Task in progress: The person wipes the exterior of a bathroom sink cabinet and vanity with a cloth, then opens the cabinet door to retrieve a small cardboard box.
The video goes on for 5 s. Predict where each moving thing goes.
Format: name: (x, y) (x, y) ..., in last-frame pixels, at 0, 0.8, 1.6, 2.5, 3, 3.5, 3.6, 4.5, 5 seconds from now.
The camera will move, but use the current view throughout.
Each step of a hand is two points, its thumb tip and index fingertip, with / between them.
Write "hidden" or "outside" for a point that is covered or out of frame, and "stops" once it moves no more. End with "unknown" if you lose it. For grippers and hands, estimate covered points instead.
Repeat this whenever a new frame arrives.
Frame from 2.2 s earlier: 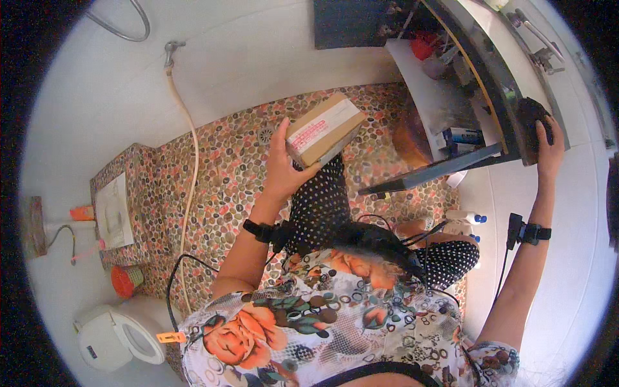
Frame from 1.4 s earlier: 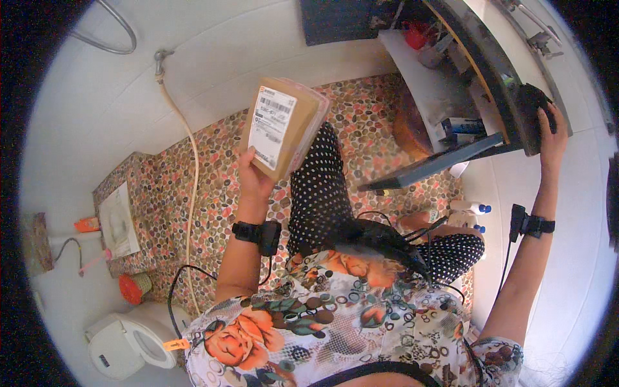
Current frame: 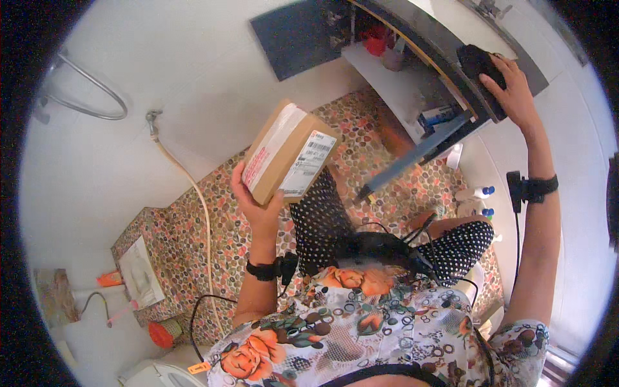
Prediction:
small cardboard box with labels: (289, 155) (301, 181) (454, 9) (517, 54) stops
black cloth: (479, 64) (483, 64) (475, 71) (456, 72) (347, 91) (383, 75) (383, 78) (373, 65) (423, 78)
left hand: (281, 187)/(242, 160) (246, 193)/(261, 174) (441, 21)/outside (426, 56)/(437, 64) (343, 77)/(344, 79) (395, 90)/(396, 72) (395, 94)/(400, 78) (375, 66)/(372, 61) (404, 74)/(406, 70)
right hand: (483, 72)/(491, 53) (495, 67)/(498, 55) (485, 86)/(490, 75) (463, 70)/(464, 33) (464, 101)/(459, 65) (459, 104)/(447, 61) stops

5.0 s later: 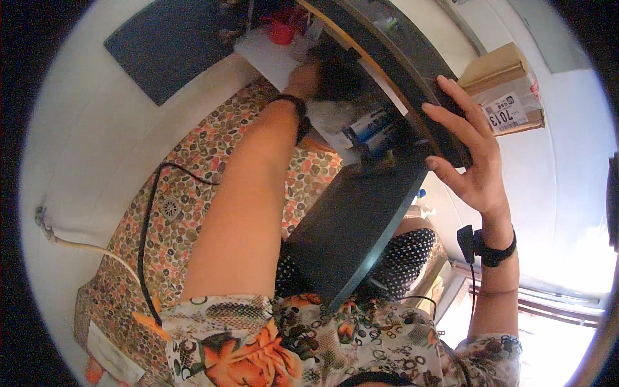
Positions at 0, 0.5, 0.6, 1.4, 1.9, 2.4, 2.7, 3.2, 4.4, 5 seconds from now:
black cloth: (336, 73) (321, 78) (249, 75) (268, 81) (293, 79) (323, 141) (295, 113) (250, 59) outside (349, 12)
left hand: (312, 70)/(314, 64) (283, 81)/(280, 79) (261, 85)/(257, 84) (253, 84)/(245, 86) (286, 91)/(275, 83) (330, 152)/(328, 146) (296, 93)/(292, 86) (262, 86)/(265, 74) (338, 4)/outside (363, 32)/(346, 4)

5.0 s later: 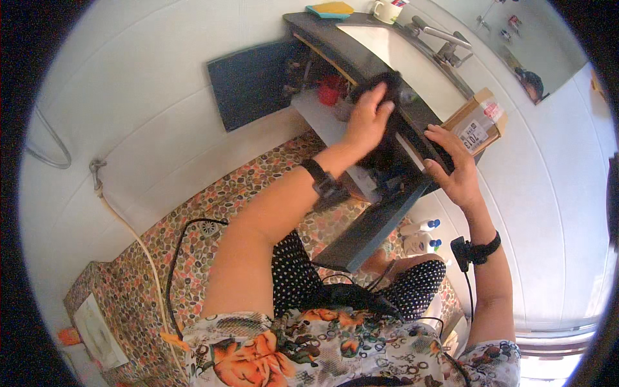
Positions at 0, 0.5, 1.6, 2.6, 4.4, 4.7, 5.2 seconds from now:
small cardboard box with labels: (477, 122) (477, 122) (477, 122) (491, 131) (344, 138) (359, 146) (359, 146)
black cloth: (381, 87) (288, 32) (430, 151) (428, 155) (447, 149) (447, 146) (449, 150)
dark blue-gray cabinet door: (251, 84) (251, 84) (251, 84) (251, 84) (251, 84) (247, 95) (270, 108)
left hand: (389, 101)/(380, 81) (310, 29)/(297, 22) (431, 157)/(428, 128) (477, 142)/(474, 84) (327, 132)/(318, 109) (231, 70)/(213, 51) (264, 97)/(254, 79)
right hand: (429, 160)/(431, 133) (428, 164)/(430, 136) (421, 165)/(438, 116) (430, 170)/(436, 147) (471, 137)/(469, 119) (471, 136)/(470, 120) (474, 138)/(473, 123)

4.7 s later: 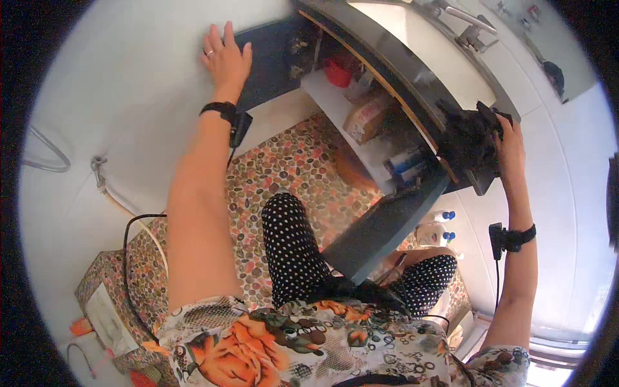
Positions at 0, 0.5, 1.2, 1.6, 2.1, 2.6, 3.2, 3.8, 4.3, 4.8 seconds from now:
black cloth: (471, 135) (473, 141) (456, 127) (442, 118) (314, 97) (339, 63) (284, 125) (276, 127) (299, 135) (351, 105)
dark blue-gray cabinet door: (263, 64) (287, 78) (326, 69) (349, 84) (349, 84) (335, 67) (331, 73) stops
dark blue-gray cabinet door: (382, 230) (382, 230) (382, 230) (382, 230) (382, 230) (382, 230) (381, 239) (392, 168) (402, 167) (402, 167)
left hand: (247, 39)/(228, 20) (281, 68)/(271, 50) (363, 104)/(335, 70) (439, 148)/(420, 78) (319, 81)/(310, 72) (344, 77)/(328, 50) (279, 116)/(277, 111) (273, 119)/(275, 111) (295, 127)/(297, 115) (360, 115)/(347, 95)
right hand: (497, 128)/(497, 112) (499, 131)/(500, 116) (482, 122)/(483, 103) (471, 113)/(470, 94) (482, 150)/(492, 114) (475, 157)/(481, 125) (405, 232)/(391, 181) (388, 121)/(395, 116) (410, 116)/(400, 51) (434, 132)/(414, 66)

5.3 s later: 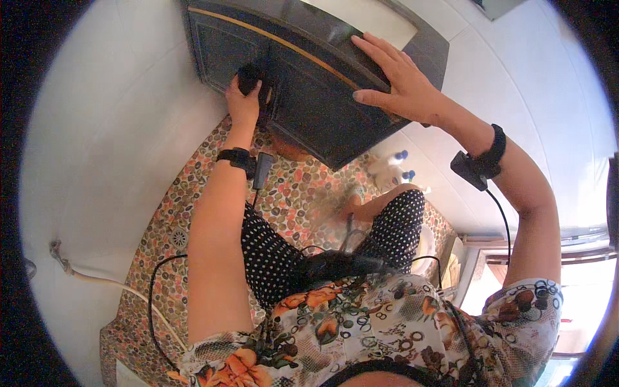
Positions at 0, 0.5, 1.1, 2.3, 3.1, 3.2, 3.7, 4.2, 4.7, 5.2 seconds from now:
black cloth: (251, 78) (238, 68) (254, 51) (250, 83) (255, 70) (244, 89) (257, 112) (196, 20) (236, 102) (291, 141)
left hand: (257, 78)/(240, 71) (245, 64)/(224, 66) (259, 34)/(241, 38) (260, 74)/(244, 70) (265, 60)/(253, 63) (254, 77)/(243, 83) (275, 111)/(259, 108) (217, 17)/(197, 18) (248, 93)/(237, 100) (324, 137)/(318, 136)
right hand: (357, 96)/(359, 37) (348, 76)/(348, 26) (323, 52)/(332, 16) (308, 52)/(311, 6) (323, 57)/(330, 10) unknown

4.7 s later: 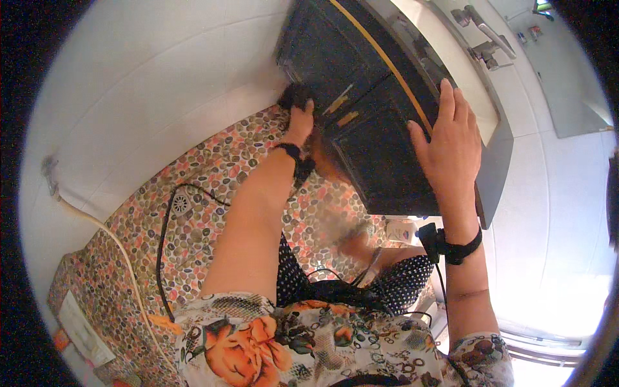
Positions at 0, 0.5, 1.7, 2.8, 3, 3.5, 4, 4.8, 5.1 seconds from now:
black cloth: (297, 98) (335, 160) (333, 186) (338, 208) (334, 203) (395, 192) (411, 166) (444, 130) (454, 122)
left hand: (314, 96)/(297, 96) (369, 172)/(359, 166) (350, 190)/(336, 181) (344, 205)/(337, 192) (344, 197)/(343, 180) (369, 186)/(369, 165) (232, 208)/(221, 189) (230, 195)/(225, 189) (230, 198)/(224, 193)
right hand: (419, 121)/(448, 81) (419, 116)/(447, 81) (417, 162)/(446, 127) (397, 156)/(428, 127) (388, 228)/(418, 197) (407, 191)/(422, 174) (405, 166)/(417, 157) (441, 127)/(448, 112) (453, 111)/(459, 104)

